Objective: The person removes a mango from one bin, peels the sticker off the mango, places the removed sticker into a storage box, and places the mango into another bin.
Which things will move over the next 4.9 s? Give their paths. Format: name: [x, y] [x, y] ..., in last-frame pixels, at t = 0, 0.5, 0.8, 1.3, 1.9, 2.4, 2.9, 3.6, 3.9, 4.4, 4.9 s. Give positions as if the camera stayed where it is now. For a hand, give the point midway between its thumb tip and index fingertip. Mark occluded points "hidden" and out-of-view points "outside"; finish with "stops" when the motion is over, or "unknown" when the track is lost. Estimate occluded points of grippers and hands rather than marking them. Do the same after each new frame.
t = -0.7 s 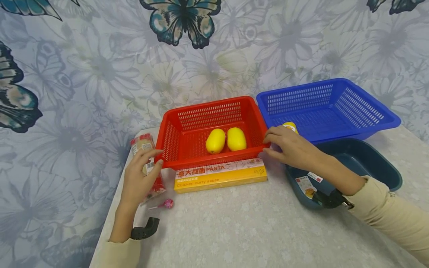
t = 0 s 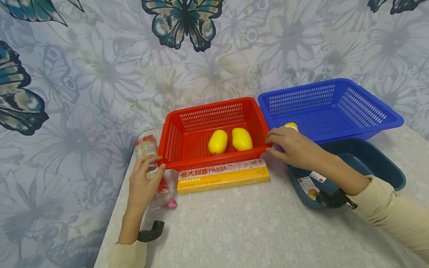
left hand: [158, 162] [158, 163] [159, 163] [158, 163] [159, 162] [159, 162] [159, 162] [159, 162] [159, 162] [160, 160] [185, 148]
right hand: [261, 149] [272, 145] [286, 142] [307, 136] [329, 129] [351, 126] [361, 125] [384, 122] [393, 121] stops

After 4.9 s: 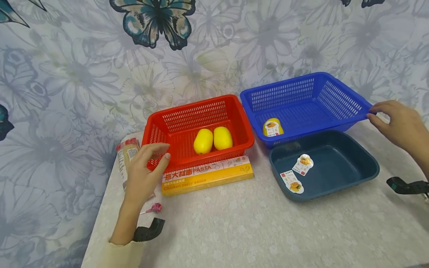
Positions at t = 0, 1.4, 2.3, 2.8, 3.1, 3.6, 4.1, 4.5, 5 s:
yellow mango: [273, 129] [273, 129] [273, 129] [273, 129] [274, 130] [277, 117] [275, 115] [266, 113] [254, 131]
white printed fruit sticker: [272, 130] [272, 130] [272, 130] [272, 130] [273, 130] [274, 118] [271, 116] [262, 117] [249, 135]
left hand: [164, 150] [268, 94] [278, 97] [272, 117] [273, 124] [276, 105] [275, 100] [263, 98] [250, 112]

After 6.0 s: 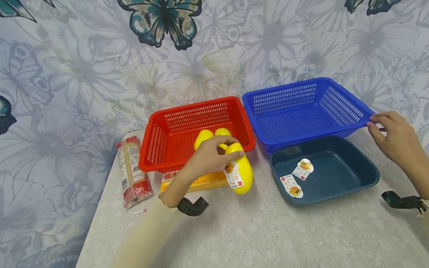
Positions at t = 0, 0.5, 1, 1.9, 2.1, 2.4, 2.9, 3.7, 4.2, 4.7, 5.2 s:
yellow mango: [239, 169] [233, 188] [231, 205] [236, 212] stops
white printed fruit sticker: [233, 175] [228, 194] [226, 209] [237, 210] [230, 212] [232, 212] stops
left hand: [235, 151] [231, 169] [229, 186] [228, 193] [227, 201] [226, 210] stops
right hand: [366, 122] [366, 122] [366, 122] [367, 122] [367, 121] [367, 121] [366, 123] [281, 154] [244, 189] [236, 201] [232, 204]

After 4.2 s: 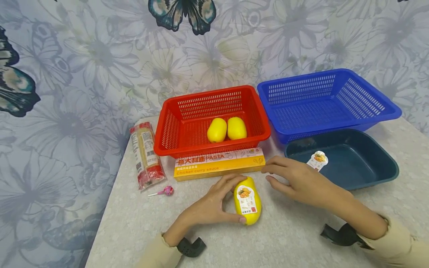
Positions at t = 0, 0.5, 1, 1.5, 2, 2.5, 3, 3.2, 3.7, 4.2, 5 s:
white printed fruit sticker: [247, 200] [246, 200] [246, 199] [245, 200] [241, 205] [249, 196] [297, 157] [321, 151] [340, 143] [344, 140] [347, 162]
right hand: [260, 178] [250, 190] [246, 193] [247, 194] [244, 201] [256, 189] [306, 152] [326, 143] [344, 145] [357, 145] [341, 145]

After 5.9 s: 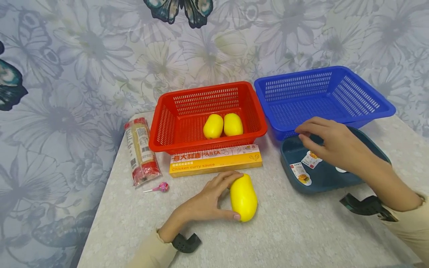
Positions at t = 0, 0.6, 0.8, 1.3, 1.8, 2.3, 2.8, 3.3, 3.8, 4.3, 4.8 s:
yellow mango: [243, 198] [244, 198] [244, 198] [244, 198] [244, 197] [242, 192] [226, 171] [206, 130] [190, 104] [196, 97] [195, 110]
left hand: [235, 196] [235, 197] [235, 196] [235, 196] [235, 196] [234, 191] [217, 170] [197, 131] [183, 102] [190, 95] [191, 107]
right hand: [293, 137] [268, 136] [261, 136] [257, 137] [258, 139] stops

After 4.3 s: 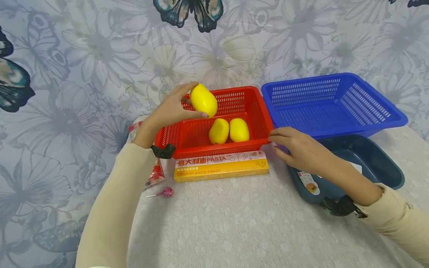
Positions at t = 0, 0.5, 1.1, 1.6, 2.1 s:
yellow mango: [204, 101] [201, 113] [203, 136] [208, 135] [203, 137]
left hand: [197, 99] [198, 111] [196, 132] [204, 130] [200, 123]

